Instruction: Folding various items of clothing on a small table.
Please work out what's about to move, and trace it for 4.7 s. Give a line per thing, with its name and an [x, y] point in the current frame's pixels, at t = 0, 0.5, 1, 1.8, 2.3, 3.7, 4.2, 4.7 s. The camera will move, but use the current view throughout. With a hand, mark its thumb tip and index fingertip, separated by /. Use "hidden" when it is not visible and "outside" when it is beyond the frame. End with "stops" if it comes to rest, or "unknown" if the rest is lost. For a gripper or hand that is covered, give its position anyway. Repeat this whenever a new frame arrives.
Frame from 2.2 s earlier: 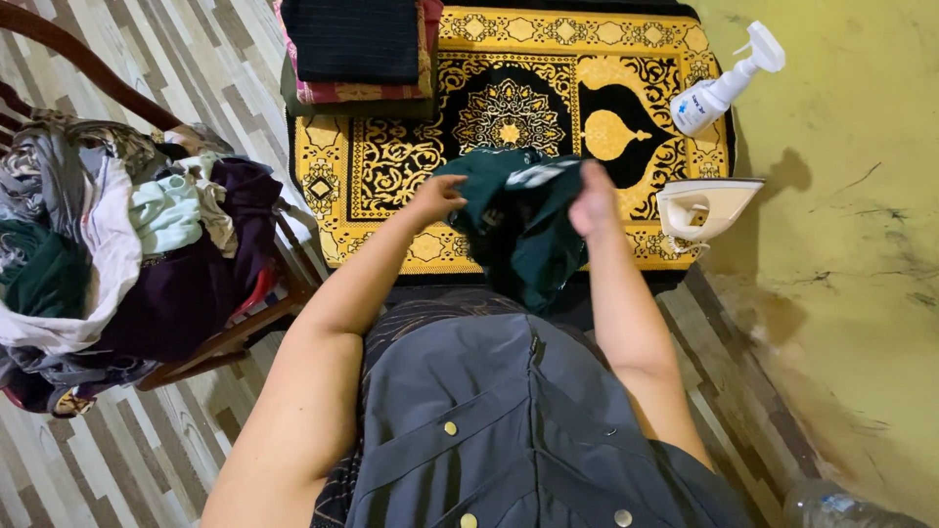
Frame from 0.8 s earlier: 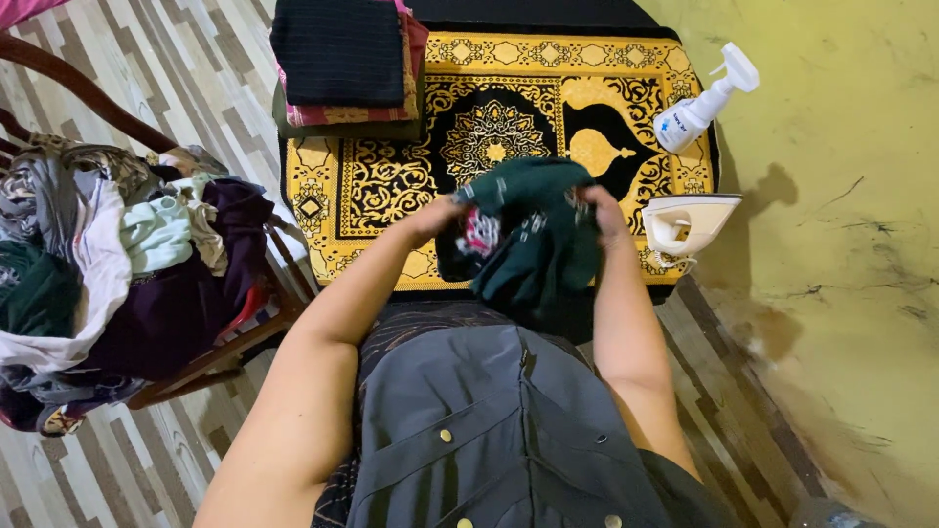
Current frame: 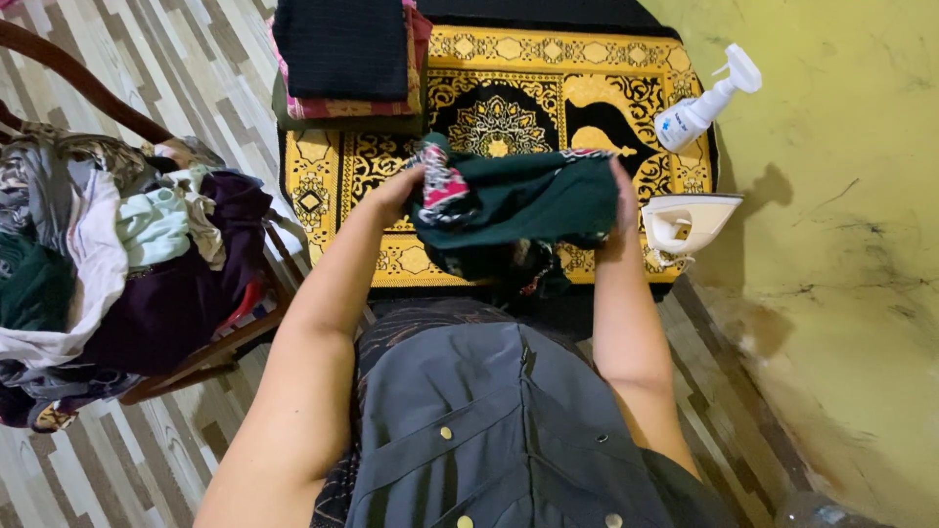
dark green patterned dress: [514, 213] [530, 236] [507, 235] [522, 209] [511, 218] [506, 220] [561, 146] [492, 186]
left hand: [432, 165]/[446, 178] [494, 219]/[509, 199] [500, 169]/[508, 170] [470, 140]/[474, 154] [477, 237]/[471, 217] [480, 215]/[454, 202] [423, 96]/[455, 87] [453, 150]/[485, 149]
right hand: [610, 156]/[581, 157] [603, 194]/[586, 190] [542, 215]/[543, 215] [645, 162]/[619, 161] [530, 246]/[548, 218] [561, 196]/[539, 183] [741, 187]/[731, 155] [541, 197]/[568, 162]

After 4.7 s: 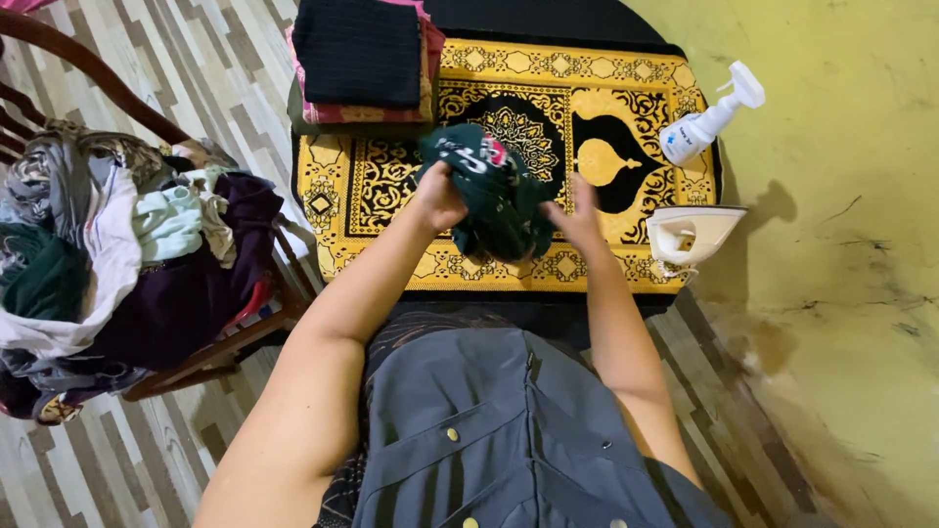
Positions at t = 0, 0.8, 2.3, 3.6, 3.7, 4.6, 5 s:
dark green patterned dress: [496, 191] [509, 232] [526, 216] [526, 231] [530, 231] [529, 234] [505, 251]
left hand: [458, 155]/[490, 154] [495, 226]/[490, 193] [495, 198]/[496, 179] [495, 234]/[496, 204] [476, 228]/[480, 207] [435, 185]/[440, 182] [448, 214]/[430, 207]
right hand: [544, 204]/[571, 170] [594, 162]/[575, 147] [613, 155]/[589, 144] [607, 166]/[579, 157] [625, 164]/[589, 153] [641, 201]/[639, 186] [563, 230]/[561, 221]

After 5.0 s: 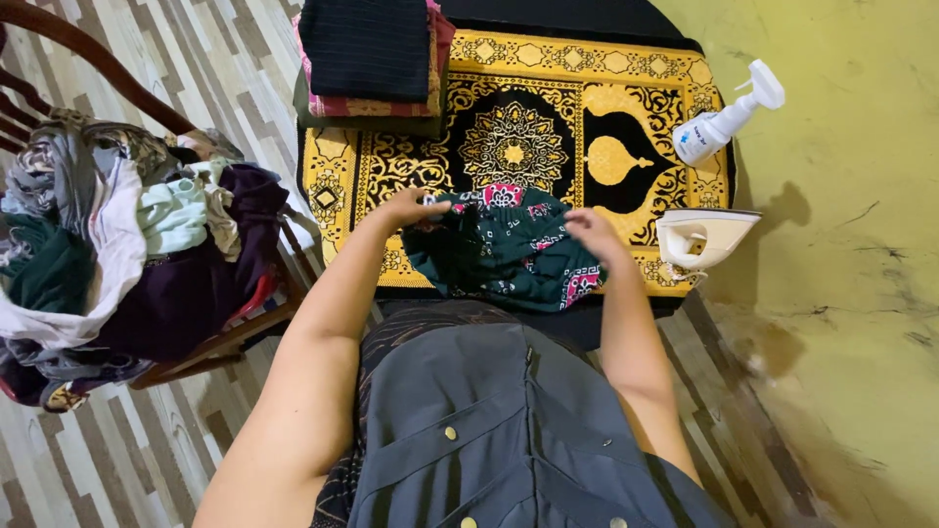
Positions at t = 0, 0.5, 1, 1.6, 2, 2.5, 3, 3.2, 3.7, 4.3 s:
dark green patterned dress: [506, 246] [499, 245] [504, 264] [518, 214] [521, 209] [530, 246] [514, 244] [503, 248] [505, 248] [505, 260]
left hand: [449, 209]/[431, 200] [433, 177]/[428, 183] [519, 198]/[516, 189] [544, 236]/[538, 221] [478, 155]/[471, 142] [458, 169]/[474, 172] [481, 240]/[484, 219] [477, 251]/[471, 218] [466, 242]/[471, 231] [436, 265]/[452, 236]
right hand: [566, 226]/[564, 217] [526, 268]/[525, 252] [516, 222]/[521, 179] [594, 152]/[568, 150] [715, 161]/[699, 155] [813, 238]/[795, 212] [600, 249]/[611, 236] [583, 255]/[601, 244] [581, 261]/[579, 256] [591, 279]/[578, 277]

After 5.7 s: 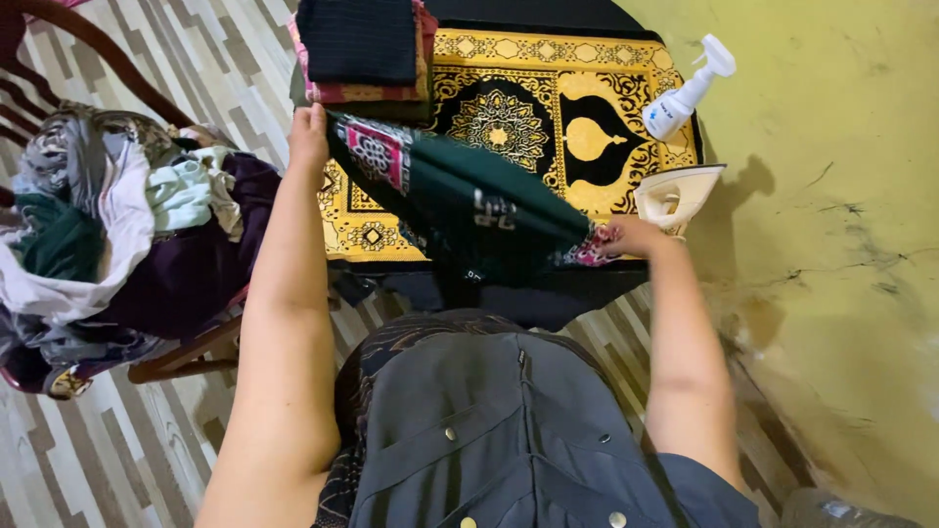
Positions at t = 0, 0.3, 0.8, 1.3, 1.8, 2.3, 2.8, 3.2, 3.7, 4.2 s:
dark green patterned dress: [469, 205] [487, 233] [550, 183] [530, 246] [559, 122] [529, 103] [535, 120] [536, 123] [531, 156] [531, 152]
left hand: [322, 106]/[325, 117] [360, 149]/[359, 154] [370, 103]/[368, 92] [401, 194]/[415, 188] outside [441, 206]/[425, 175] [430, 216]/[429, 205] [403, 203]/[400, 191] [427, 255]/[424, 235] [418, 242]/[414, 235]
right hand: [598, 253]/[606, 223] [612, 248]/[627, 233] [772, 154]/[781, 147] [655, 248]/[647, 238] [740, 5]/outside [593, 204]/[604, 194] [553, 261]/[556, 253] [677, 209]/[693, 206] [595, 271]/[609, 257] [583, 266]/[596, 258]

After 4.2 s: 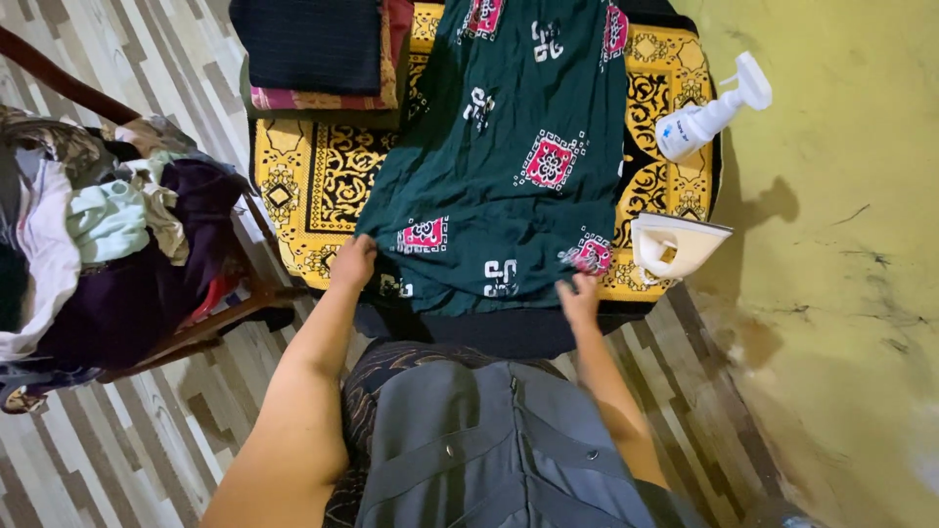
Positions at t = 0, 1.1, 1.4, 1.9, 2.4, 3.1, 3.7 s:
dark green patterned dress: [506, 154] [511, 177] [509, 179] [503, 184] [476, 187] [503, 163] outside
left hand: [374, 251]/[370, 243] [342, 256]/[353, 240] [358, 268]/[364, 267] [316, 229]/[310, 220] [274, 235]/[282, 223] [314, 291]/[327, 280] outside
right hand: [557, 283]/[573, 275] [644, 327]/[647, 314] [606, 328]/[623, 314] [669, 350]/[682, 344] [662, 350]/[669, 341] [636, 358]/[625, 343] outside

